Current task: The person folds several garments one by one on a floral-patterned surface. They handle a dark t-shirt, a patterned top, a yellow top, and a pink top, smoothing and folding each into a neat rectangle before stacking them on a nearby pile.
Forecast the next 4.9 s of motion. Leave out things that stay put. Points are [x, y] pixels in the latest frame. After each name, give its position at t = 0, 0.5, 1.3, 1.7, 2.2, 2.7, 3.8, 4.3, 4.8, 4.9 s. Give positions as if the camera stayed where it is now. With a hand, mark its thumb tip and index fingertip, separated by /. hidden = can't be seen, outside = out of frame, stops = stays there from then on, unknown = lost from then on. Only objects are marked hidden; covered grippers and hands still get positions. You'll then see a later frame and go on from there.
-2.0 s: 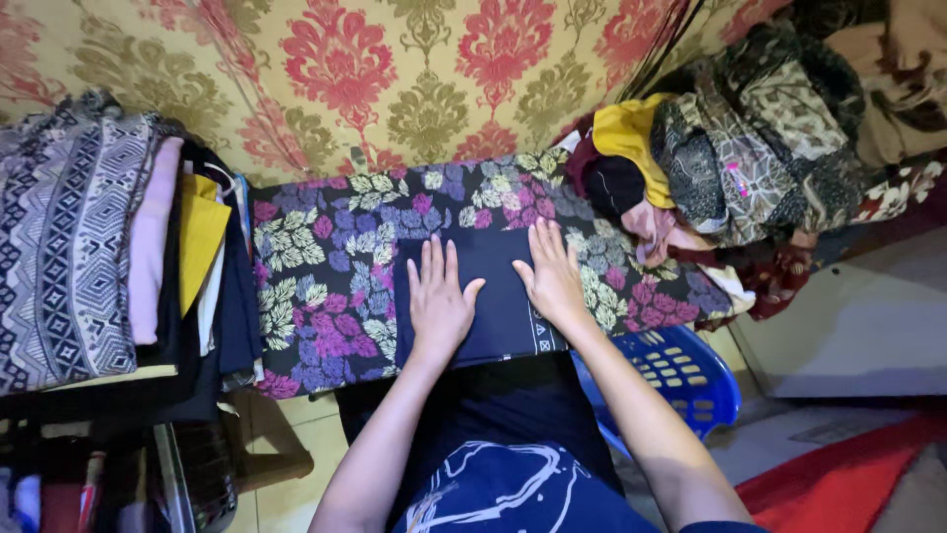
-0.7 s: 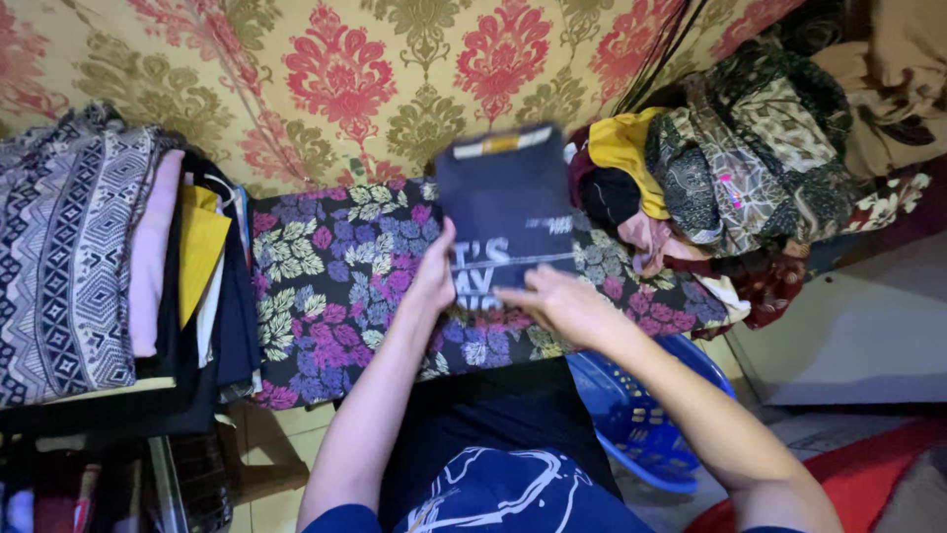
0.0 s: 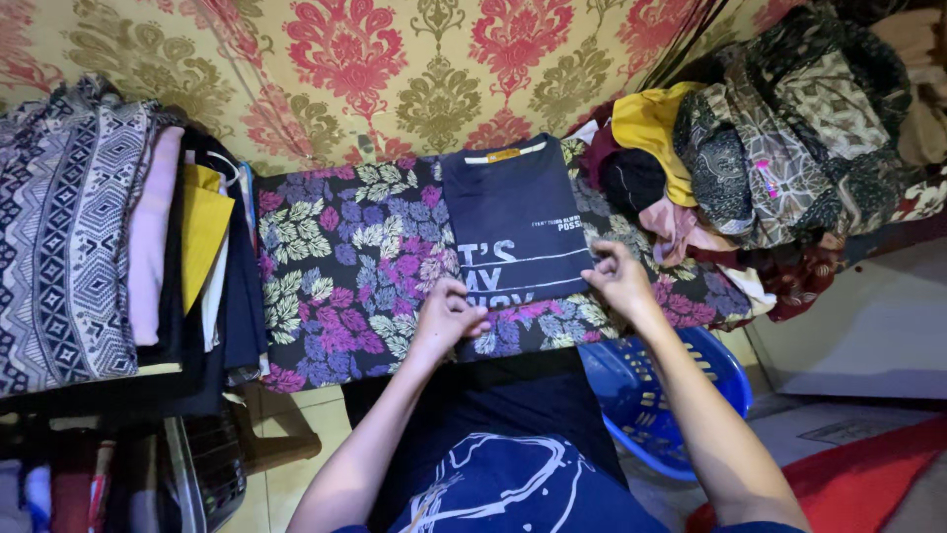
navy t-shirt with white lettering: [515, 222] [514, 223] [514, 242] [506, 241] [506, 241] [506, 241] [465, 236] outside outside outside
left hand: [480, 307]/[466, 291] [474, 308]/[471, 310] [471, 276]/[465, 272] [491, 231]/[464, 196] [515, 266]/[508, 218] [484, 217]/[451, 180] [376, 278]/[370, 234] unknown
right hand: [584, 275]/[595, 249] [585, 283]/[586, 277] [568, 261]/[568, 256] [497, 210]/[496, 189] [469, 172]/[477, 168] [528, 226]/[552, 191] [510, 271]/[497, 243] outside outside outside

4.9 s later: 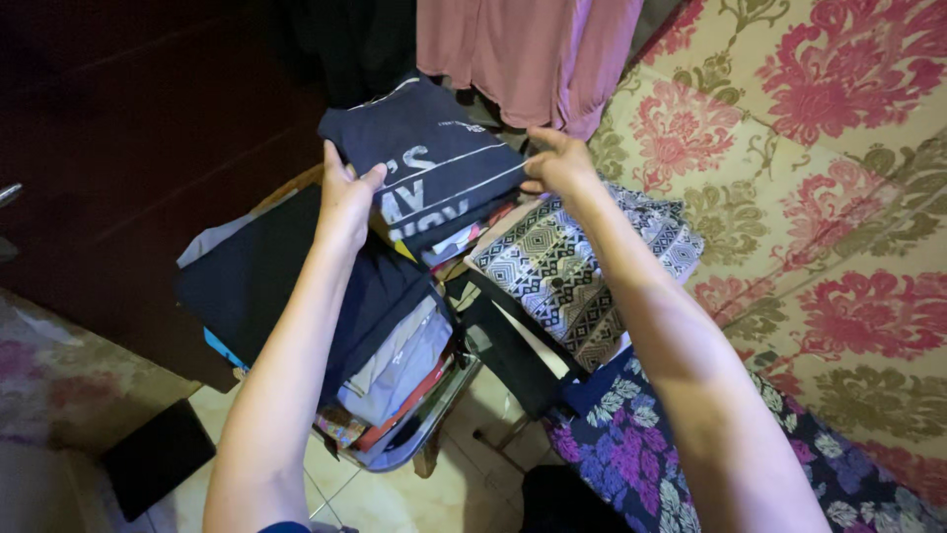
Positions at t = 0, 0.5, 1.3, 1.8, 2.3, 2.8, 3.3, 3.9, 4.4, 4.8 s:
navy t-shirt with white lettering: [423, 155] [448, 179] stops
left hand: [387, 164]/[339, 118] [466, 155]/[452, 128] [645, 213]/[619, 153] outside outside outside [878, 487]/[892, 486] [884, 410]/[869, 384] outside outside
right hand: [531, 168]/[528, 133] [464, 214]/[473, 161] [618, 259]/[622, 205] outside outside outside outside outside outside outside

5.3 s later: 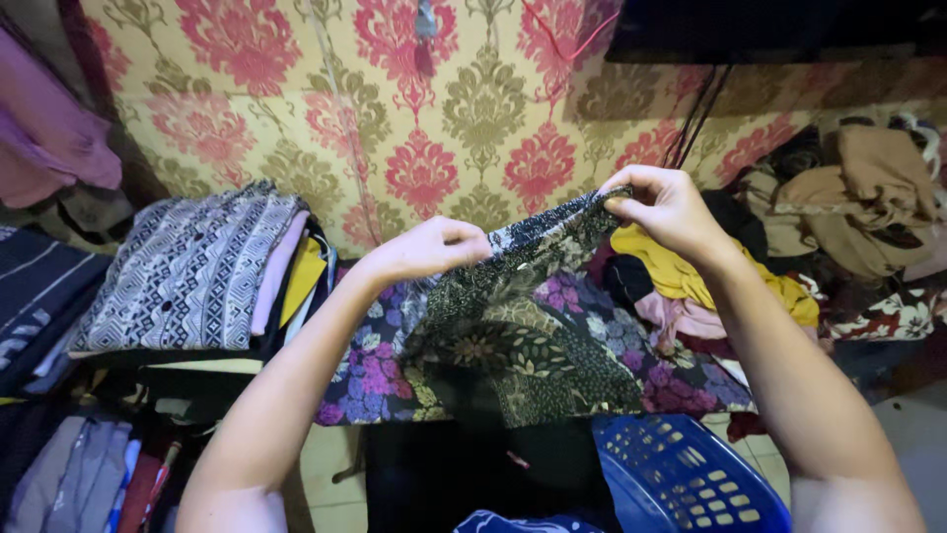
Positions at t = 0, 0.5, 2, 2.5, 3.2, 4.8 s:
dark batik patterned pants: [518, 303] [519, 293] [503, 301] [493, 335] [480, 333] [522, 208]
left hand: [481, 258]/[482, 260] [471, 250]/[479, 229] [469, 252]/[481, 195] [463, 312]/[455, 269] [441, 298]/[459, 295] [412, 143]/[432, 114]
right hand: [609, 207]/[603, 200] [623, 173]/[616, 166] [532, 241]/[524, 229] [510, 321]/[517, 310] [496, 325]/[483, 312] [624, 167]/[622, 152]

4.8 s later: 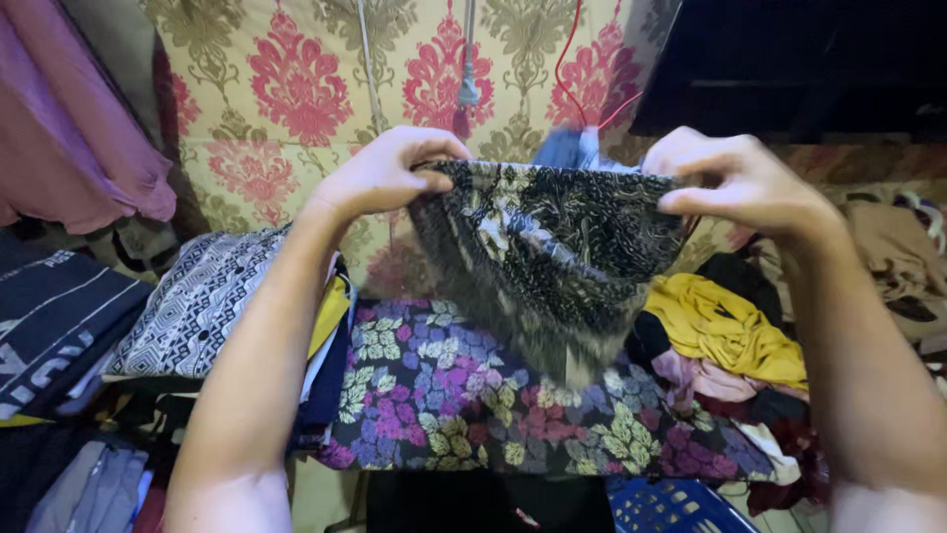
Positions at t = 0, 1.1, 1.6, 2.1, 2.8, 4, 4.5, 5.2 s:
dark batik patterned pants: [550, 259] [508, 201] [545, 153] [530, 158] [531, 241] [490, 280] [511, 238] [551, 199]
left hand: [451, 194]/[472, 169] [416, 58]/[439, 38] [454, 18]/outside outside [482, 39]/[492, 7] [492, 51]/[508, 49] outside/[522, 2] outside
right hand: [650, 227]/[648, 213] [679, 64]/[691, 55] unknown

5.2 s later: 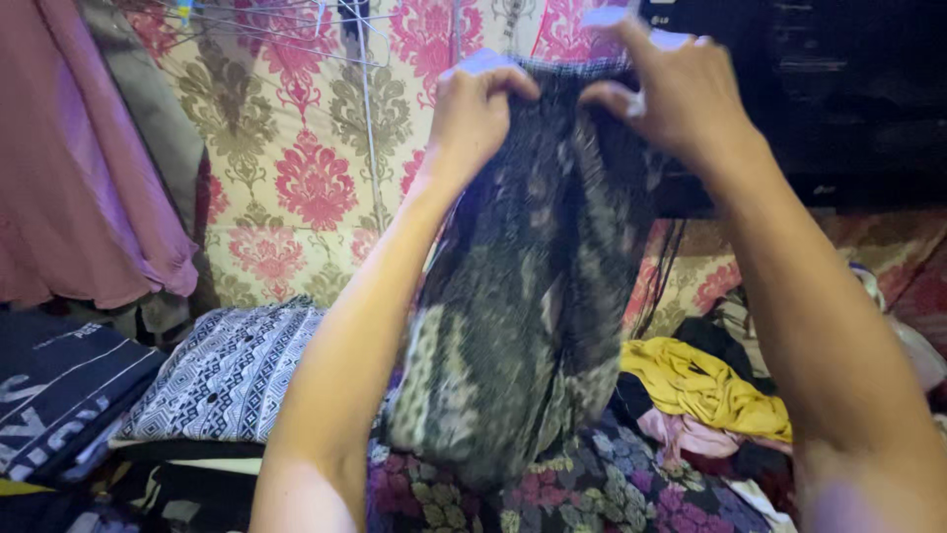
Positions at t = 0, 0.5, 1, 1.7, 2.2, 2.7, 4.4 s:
dark batik patterned pants: [525, 274] [556, 308] [535, 332] [554, 275] [563, 247] [543, 247] [414, 264]
left hand: [501, 88]/[530, 88] [617, 105]/[593, 122] [634, 174]/[601, 133] unknown
right hand: [585, 102]/[601, 34] [608, 109]/[624, 88] [638, 139]/[636, 118] [570, 321]/[550, 295] [565, 263]/[572, 238] [555, 344]/[552, 321] [559, 349]/[559, 336]

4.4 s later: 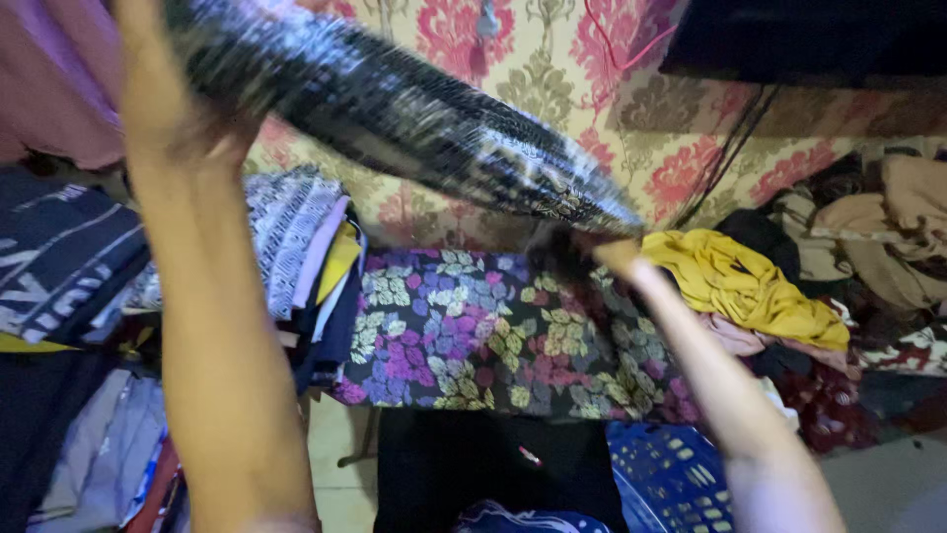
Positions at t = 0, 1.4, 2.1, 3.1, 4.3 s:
dark batik patterned pants: [422, 126] [543, 312] [498, 338] [466, 351] [563, 308]
left hand: outside/[249, 26] [349, 330]/[334, 327] [284, 396]/[274, 392] [245, 428]/[238, 413] [540, 345]/[528, 307]
right hand: [577, 235]/[578, 221] [726, 267]/[767, 234] [553, 286]/[556, 276] [513, 317]/[507, 290] [616, 285]/[621, 258]

